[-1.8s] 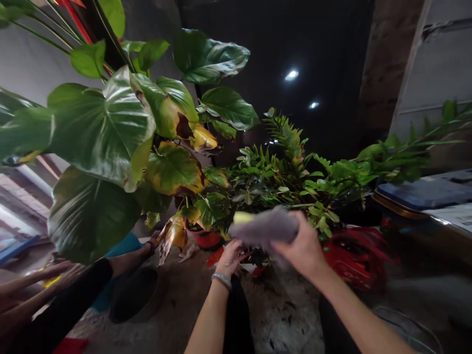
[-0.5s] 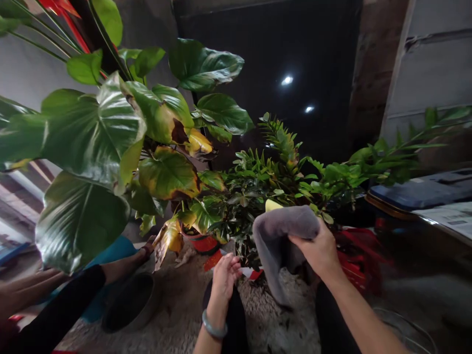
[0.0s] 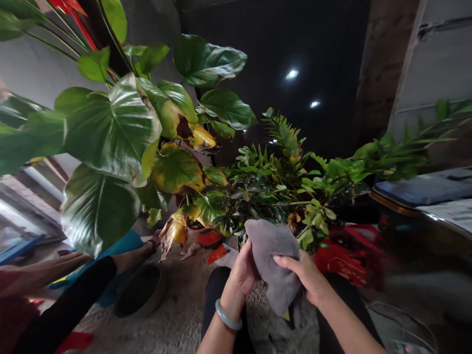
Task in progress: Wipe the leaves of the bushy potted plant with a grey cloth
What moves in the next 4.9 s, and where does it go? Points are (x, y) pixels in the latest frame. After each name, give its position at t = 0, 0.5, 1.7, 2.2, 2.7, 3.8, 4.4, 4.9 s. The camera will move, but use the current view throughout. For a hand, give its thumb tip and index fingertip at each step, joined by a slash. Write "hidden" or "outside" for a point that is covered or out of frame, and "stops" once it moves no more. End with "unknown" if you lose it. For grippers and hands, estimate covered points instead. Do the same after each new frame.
grey cloth with yellow-green underside: (275, 262) (270, 282) (264, 214) (256, 229) (275, 221) (265, 234) (290, 225) (287, 250)
left hand: (254, 237)/(263, 240) (265, 240)/(259, 253) (241, 235)/(236, 240) unknown
right hand: (274, 255)/(271, 252) (276, 285)/(265, 257) (273, 222)/(275, 208) (268, 237)/(265, 227) (291, 228)/(294, 215) (279, 237)/(280, 218) (306, 211)/(313, 196) (301, 233)/(303, 229)

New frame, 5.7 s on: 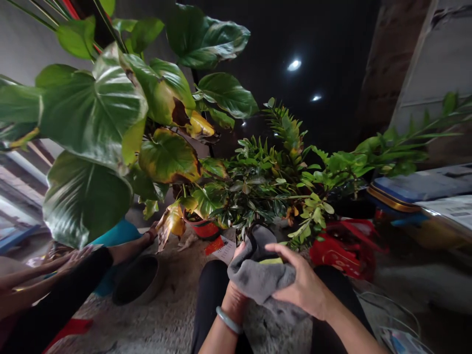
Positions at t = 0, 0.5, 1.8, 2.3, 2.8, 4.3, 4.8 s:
grey cloth with yellow-green underside: (261, 276) (265, 282) (264, 234) (269, 235) (283, 225) (246, 271) (263, 270)
left hand: (246, 237)/(254, 235) (256, 251)/(247, 257) (226, 221)/(236, 223) (225, 220)/(239, 224) (227, 221)/(240, 223) (227, 223)/(240, 224) (230, 235)/(229, 233)
right hand: (274, 292)/(262, 251) (280, 289)/(268, 263) (265, 227)/(271, 213) (271, 227)/(276, 217) (284, 218)/(288, 209) (246, 244)/(246, 235) (263, 246)/(263, 242)

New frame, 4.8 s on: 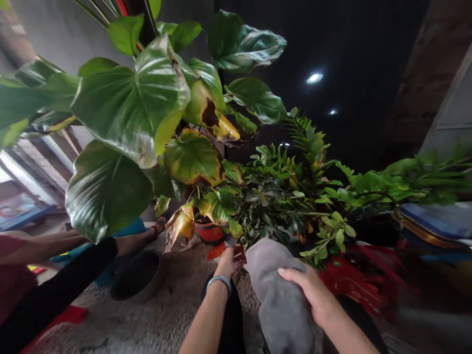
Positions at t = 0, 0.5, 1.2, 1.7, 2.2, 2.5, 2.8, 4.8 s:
grey cloth with yellow-green underside: (279, 293) (251, 297) (303, 238) (271, 232) (265, 228) (270, 295) (303, 212) (248, 221)
left hand: (238, 244)/(237, 241) (240, 237)/(239, 233) (246, 233)/(245, 232) (241, 233)/(243, 231) unknown
right hand: (281, 265)/(280, 259) (261, 271)/(266, 257) (308, 234)/(310, 227) (277, 232)/(281, 222) (267, 232)/(271, 224) (268, 271)/(273, 261) (309, 213)/(312, 213) (250, 226)/(254, 219)

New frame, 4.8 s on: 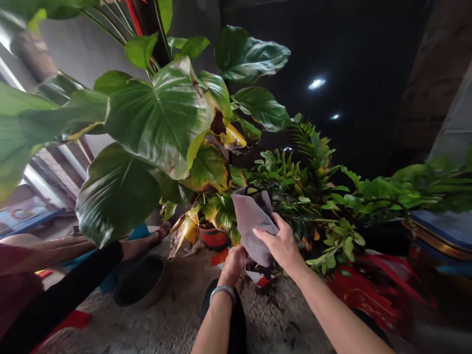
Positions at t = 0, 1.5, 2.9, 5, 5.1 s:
grey cloth with yellow-green underside: (254, 226) (278, 273) (280, 215) (260, 296) (274, 282)
right hand: (257, 232)/(261, 225) (283, 253)/(286, 249) (290, 217)/(290, 214) (261, 276)/(263, 264) (275, 264)/(276, 251)

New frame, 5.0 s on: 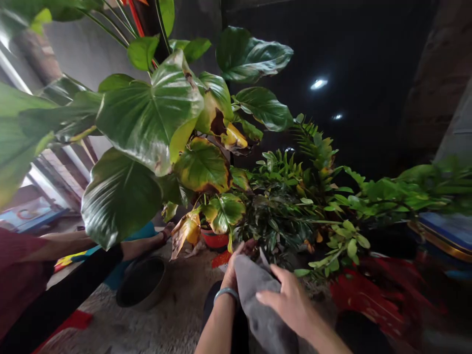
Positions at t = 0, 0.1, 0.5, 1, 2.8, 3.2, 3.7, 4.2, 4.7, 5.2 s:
grey cloth with yellow-green underside: (261, 300) (276, 285) (276, 295) (281, 303) (266, 228) (288, 214) (295, 250) (269, 257) (278, 245) (285, 264)
right hand: (262, 279)/(264, 266) (277, 267)/(278, 253) (288, 262)/(287, 261) (299, 262)/(295, 269) (273, 231)/(275, 226) (298, 219)/(300, 215) (310, 239)/(305, 236) (275, 253)/(278, 242) (285, 244)/(289, 234) (301, 248)/(296, 246)

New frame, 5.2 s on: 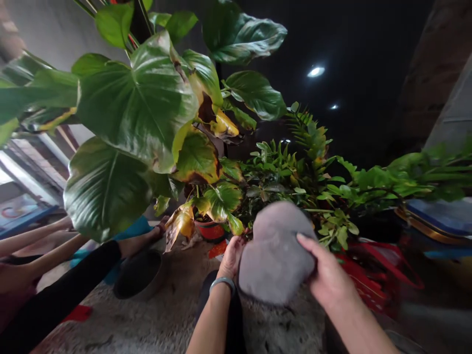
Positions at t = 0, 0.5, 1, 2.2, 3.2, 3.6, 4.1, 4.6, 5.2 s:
grey cloth with yellow-green underside: (277, 254) (271, 295) (284, 309) (260, 250) (280, 215) (272, 225) (255, 223) (245, 233) (253, 245)
left hand: (240, 234)/(245, 231) (240, 247)/(241, 249) (279, 317)/(281, 262) (248, 232)/(239, 223) (274, 213)/(264, 206) (264, 222)/(254, 209) (245, 220)/(240, 207) (236, 235)/(228, 221) (240, 251)/(235, 237)
right hand: (292, 238)/(288, 236) (279, 289)/(275, 264) (303, 320)/(270, 291) (297, 248)/(299, 263) (293, 250)/(299, 254) stops

